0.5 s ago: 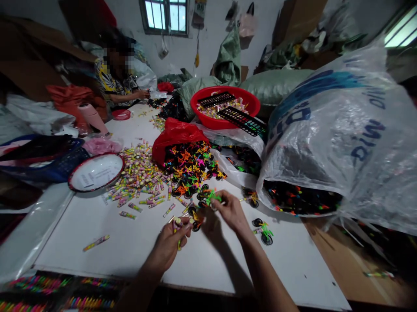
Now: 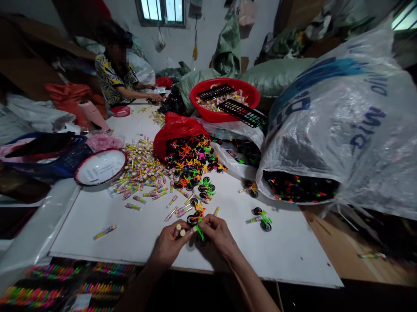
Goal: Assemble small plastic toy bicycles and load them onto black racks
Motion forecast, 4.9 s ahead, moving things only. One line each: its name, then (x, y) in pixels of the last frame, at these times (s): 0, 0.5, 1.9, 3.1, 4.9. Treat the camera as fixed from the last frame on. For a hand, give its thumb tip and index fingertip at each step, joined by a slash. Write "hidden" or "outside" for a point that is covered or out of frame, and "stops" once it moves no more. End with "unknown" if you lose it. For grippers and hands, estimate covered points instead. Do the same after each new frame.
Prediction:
bunch of candy tubes: (180, 231) (189, 236) (184, 222) (185, 228) hidden
green toy bicycle: (199, 231) (222, 234) (278, 238) stops
green toy bicycle: (207, 188) (207, 188) (198, 218) (279, 217) (279, 217)
green toy bicycle: hidden hidden (210, 196) (216, 196) (203, 249)
left hand: (195, 232)/(194, 233) (200, 233)/(199, 234) (195, 219)/(196, 217) (195, 227)/(194, 221) unknown
right hand: (198, 221)/(203, 228) (228, 231)/(229, 238) (202, 211)/(204, 218) (212, 198)/(211, 202) (204, 243)/(208, 247)

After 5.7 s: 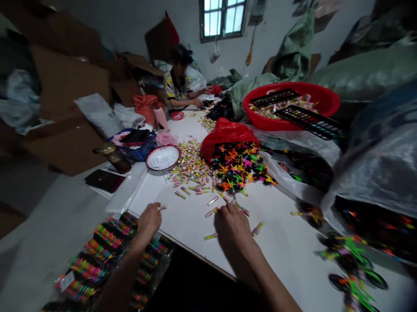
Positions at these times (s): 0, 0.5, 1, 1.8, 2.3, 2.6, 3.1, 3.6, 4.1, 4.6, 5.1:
bunch of candy tubes: hidden hidden (162, 205) (200, 205) (225, 213) (228, 219) (226, 220) (214, 219) (215, 225) (220, 227) (219, 229)
orange toy bicycle: hidden hidden hidden hidden (259, 217) (263, 219) (250, 207) (244, 204) (240, 236) (316, 245) (331, 244)
left hand: (158, 209)/(159, 205) (162, 210)/(162, 207) (163, 205)/(166, 206) (208, 201)/(205, 201) (238, 218)/(234, 210) (243, 227)/(237, 220) (238, 224)/(232, 217) (226, 224)/(221, 218) (231, 235)/(225, 233) (235, 234)/(234, 231) unknown
right hand: (230, 215)/(225, 214) (220, 212)/(217, 212) (180, 194)/(179, 193) (222, 183)/(219, 181) (276, 222)/(264, 210) (276, 217)/(278, 223) (252, 205)/(257, 208) (238, 209)/(240, 218) (241, 229)/(241, 236) (298, 233)/(296, 232) (251, 209)/(250, 219)

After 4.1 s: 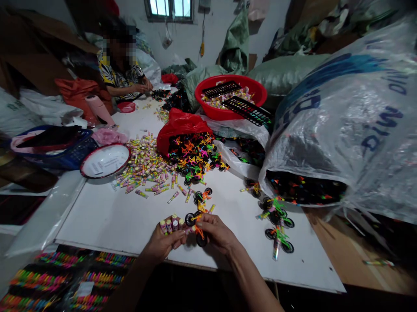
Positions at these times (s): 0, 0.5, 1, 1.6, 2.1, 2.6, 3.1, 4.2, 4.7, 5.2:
bunch of candy tubes: (171, 225) (177, 225) (177, 227) (176, 230) (194, 234) (184, 224) (173, 223) (166, 229) (179, 235) hidden
orange toy bicycle: (197, 228) (256, 213) (264, 209) (264, 209) (264, 209) (264, 209) (264, 209) (264, 209) (264, 209) hidden
orange toy bicycle: (203, 196) (203, 196) (203, 201) (197, 227) (211, 224) (245, 187) (242, 196) stops
yellow toy bicycle: (202, 209) (202, 209) (202, 209) (202, 209) (202, 209) (202, 209) (198, 212) (186, 221) (193, 220) (269, 210)
left hand: (187, 230)/(182, 229) (192, 227)/(192, 224) unknown
right hand: (195, 222)/(198, 227) (243, 208)/(241, 208) (205, 198)/(206, 208) (196, 220)/(200, 228) (215, 221)/(220, 230) (237, 193)/(233, 195) (202, 207)/(195, 202) (185, 217)/(189, 224) (190, 221)/(197, 229) (218, 211)/(212, 209)

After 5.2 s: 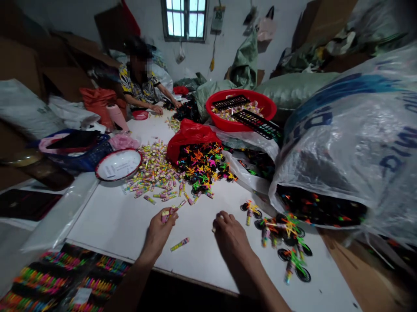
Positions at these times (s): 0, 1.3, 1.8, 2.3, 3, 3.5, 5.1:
bunch of candy tubes: hidden hidden (181, 202) (179, 216) (177, 231) (184, 235) hidden
green toy bicycle: hidden hidden (193, 195) (205, 207) (199, 231) (205, 233) (260, 226)
yellow toy bicycle: hidden hidden hidden hidden (195, 197) (195, 197) (198, 213)
right hand: (227, 223)/(220, 221) (209, 174)/(205, 173) (198, 198)/(191, 191) (201, 203)/(201, 211) (201, 226)/(199, 233) (211, 228)/(214, 237) (196, 208)/(198, 218)

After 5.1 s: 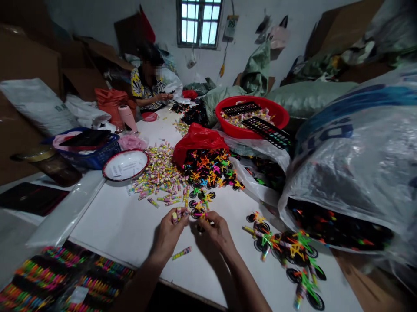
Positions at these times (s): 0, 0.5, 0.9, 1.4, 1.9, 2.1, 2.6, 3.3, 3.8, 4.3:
bunch of candy tubes: hidden (180, 239) (184, 245) (185, 234) (181, 233) (178, 240) (181, 253) (175, 239) (172, 231) (172, 226)
yellow toy bicycle: (203, 222) (199, 237) (199, 240) (266, 235) (266, 235) hidden hidden hidden hidden hidden
yellow and green toy bicycle: hidden (199, 208) (199, 208) (199, 208) (202, 228) (197, 240) (200, 248) (288, 234) (288, 234) hidden
right hand: (201, 217)/(203, 227) (200, 234)/(201, 242) (198, 235)/(199, 245) (214, 201)/(211, 197) (200, 225)/(200, 233) (199, 233)/(201, 242) (198, 243)/(201, 252) (207, 196)/(208, 194) (192, 220)/(187, 221) (211, 209)/(199, 203)

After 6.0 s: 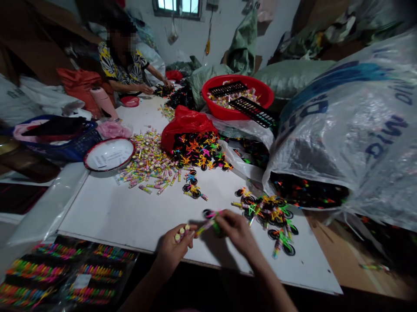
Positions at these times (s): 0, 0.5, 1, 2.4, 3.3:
bunch of candy tubes: (183, 232) (175, 223) (176, 223) hidden (182, 234)
green and pink toy bicycle: (214, 222) (264, 204) (264, 204) (264, 204) hidden
yellow and pink toy bicycle: (192, 190) (192, 190) (185, 184) (195, 211) (254, 215)
left hand: (192, 230)/(194, 228) (185, 218)/(185, 217) (185, 211)/(186, 212) unknown
right hand: (221, 216)/(220, 223) (196, 195)/(195, 193) (186, 185)/(182, 180) (194, 212)/(198, 218) (246, 207)/(245, 209)

